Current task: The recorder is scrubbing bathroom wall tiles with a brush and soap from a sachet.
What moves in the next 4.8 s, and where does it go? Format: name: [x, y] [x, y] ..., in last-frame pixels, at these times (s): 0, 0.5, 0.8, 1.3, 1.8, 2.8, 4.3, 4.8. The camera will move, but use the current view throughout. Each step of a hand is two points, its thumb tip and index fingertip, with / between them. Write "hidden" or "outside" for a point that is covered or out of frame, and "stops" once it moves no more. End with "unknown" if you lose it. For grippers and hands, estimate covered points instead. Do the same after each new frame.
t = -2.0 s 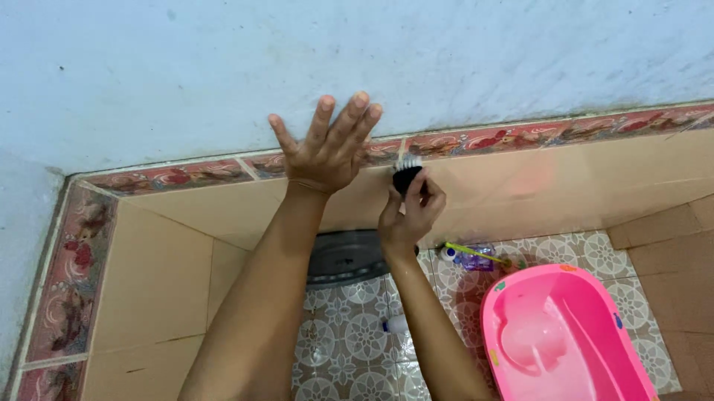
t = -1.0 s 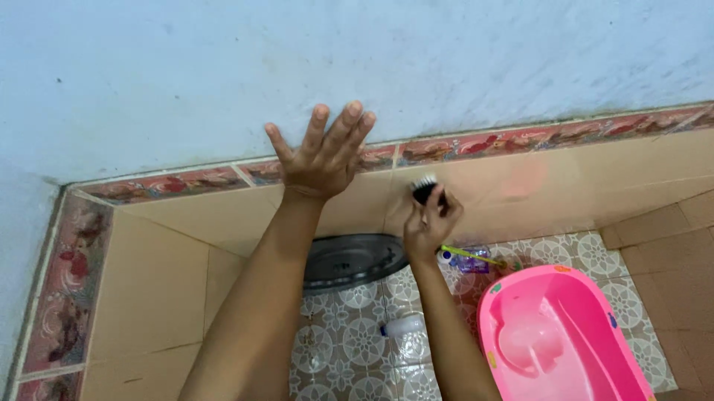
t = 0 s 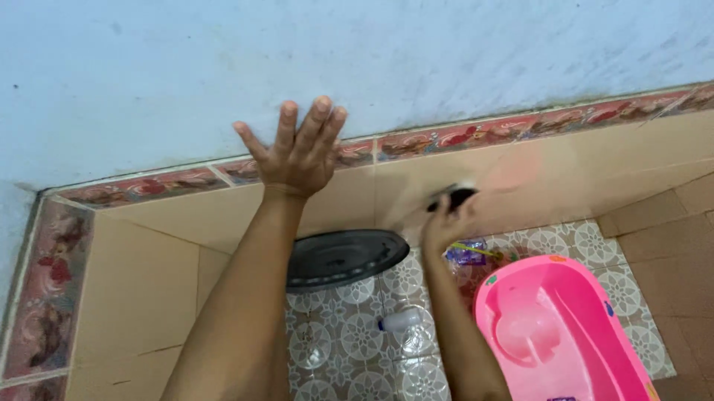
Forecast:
black scrub brush with white bristles: [452, 197] [441, 215] [533, 181] [566, 214] [639, 147] outside outside outside
left hand: [331, 134]/[338, 107] [332, 146]/[337, 110] [323, 141]/[329, 107] [556, 150]/[600, 119] [616, 112]/[653, 85] [604, 117]/[642, 86] outside outside
right hand: [445, 195]/[477, 190] [447, 207]/[453, 204] [541, 177]/[558, 170] [572, 206]/[584, 202] [631, 148]/[665, 138] outside outside outside

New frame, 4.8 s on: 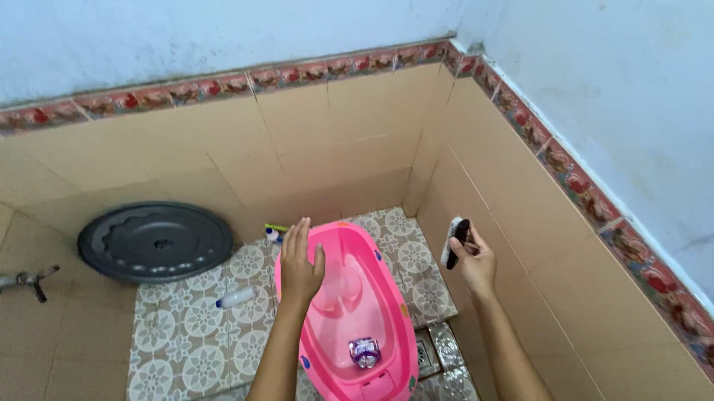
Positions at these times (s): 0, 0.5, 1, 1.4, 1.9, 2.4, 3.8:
black scrub brush with white bristles: [455, 243] [440, 204] [420, 133] [418, 96] [378, 71] [426, 56] [413, 83]
left hand: [318, 245]/[306, 218] [307, 182]/[296, 156] [364, 90]/[366, 68] [381, 44]/[396, 15] [382, 21]/outside [381, 21]/[394, 0] [380, 21]/[389, 6]
right hand: [453, 239]/[470, 221] [437, 200]/[452, 185] [418, 131]/[427, 120] [415, 94]/[426, 85] [418, 54]/[422, 55] [421, 55]/[440, 48] [409, 84]/[423, 80]

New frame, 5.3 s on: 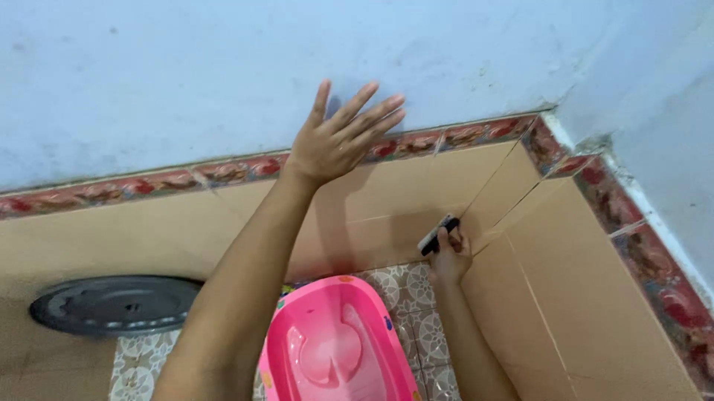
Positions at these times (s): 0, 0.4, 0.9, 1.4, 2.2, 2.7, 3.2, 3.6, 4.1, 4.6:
black scrub brush with white bristles: [438, 235] [445, 204] [420, 183] [426, 193] [351, 200] [438, 206] [468, 199] [455, 208] [486, 150] [449, 145]
left hand: [370, 129]/[402, 106] [327, 150]/[338, 123] [324, 147]/[337, 123] [323, 147]/[334, 125] [317, 144]/[335, 124] [316, 143]/[336, 119] [322, 149]/[339, 123] [326, 152]/[339, 124] [321, 147]/[333, 120] [319, 147]/[334, 122]
right hand: [442, 230]/[454, 223] [449, 201]/[457, 201] [406, 183]/[432, 181] [420, 187]/[442, 190] [347, 207]/[362, 197] [434, 202]/[456, 200] [474, 192]/[475, 193] [464, 197]/[478, 202] [484, 147]/[503, 145] [444, 148]/[479, 136]

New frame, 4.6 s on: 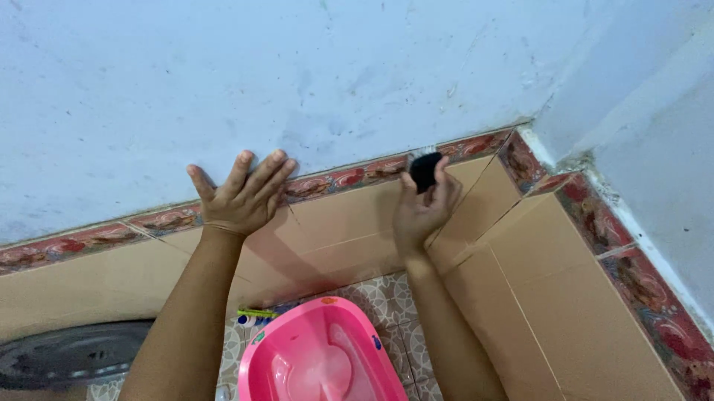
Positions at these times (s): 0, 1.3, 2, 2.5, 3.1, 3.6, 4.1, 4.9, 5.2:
black scrub brush with white bristles: [424, 169] [434, 328] outside outside outside outside outside outside outside
left hand: [280, 182]/[294, 156] outside outside outside outside outside outside outside outside
right hand: [418, 173]/[455, 158] [437, 327]/[448, 308] outside outside outside outside outside outside outside

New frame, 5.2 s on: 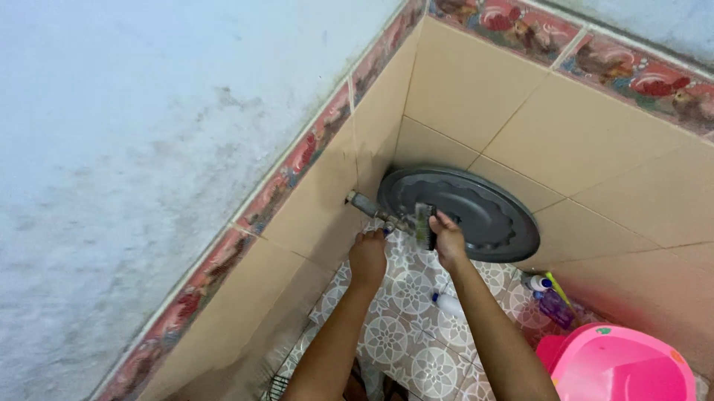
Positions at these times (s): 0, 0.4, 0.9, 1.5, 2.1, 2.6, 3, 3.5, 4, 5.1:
black scrub brush with white bristles: [425, 226] [344, 181] [367, 153] [371, 147] [321, 209] [276, 258] [252, 261] [241, 271] [236, 296] [196, 383]
left hand: [381, 242]/[376, 233] [337, 274]/[336, 253] [318, 294]/[318, 274] [317, 302]/[320, 281] [317, 321]/[320, 303] [303, 356]/[305, 338] [300, 372]/[300, 350] [293, 384]/[294, 361] [294, 384]/[290, 366] outside
right hand: [432, 215]/[431, 208] [336, 187]/[355, 160] [362, 152]/[383, 130] [369, 147]/[388, 126] [315, 221]/[333, 196] [278, 273]/[286, 258] [259, 269]/[274, 237] [249, 279]/[276, 243] [276, 274]/[281, 246] [192, 400]/[195, 373]

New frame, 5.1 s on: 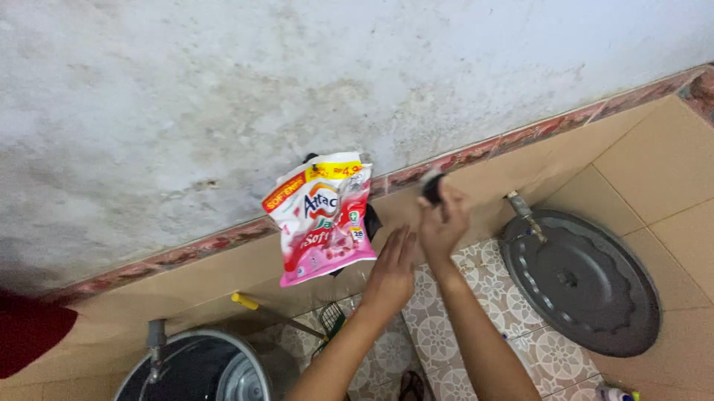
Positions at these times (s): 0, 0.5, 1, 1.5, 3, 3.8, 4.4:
black scrub brush with white bristles: [432, 187] [392, 198] [355, 207] [367, 194] [530, 208] [540, 249] [576, 205]
pink and white detergent sachet: [324, 219] [290, 216] [291, 211] [289, 216] hidden hidden hidden
left hand: [408, 267]/[410, 235] [330, 262]/[318, 231] [324, 263]/[313, 232] [335, 261]/[324, 229] [468, 258]/[468, 239] [526, 235]/[514, 243] [544, 226]/[538, 212]
right hand: [419, 197]/[438, 180] [379, 202]/[401, 194] [345, 217]/[355, 201] [366, 206]/[374, 194] [532, 209]/[551, 200] [551, 244]/[552, 238] [584, 205]/[600, 200]

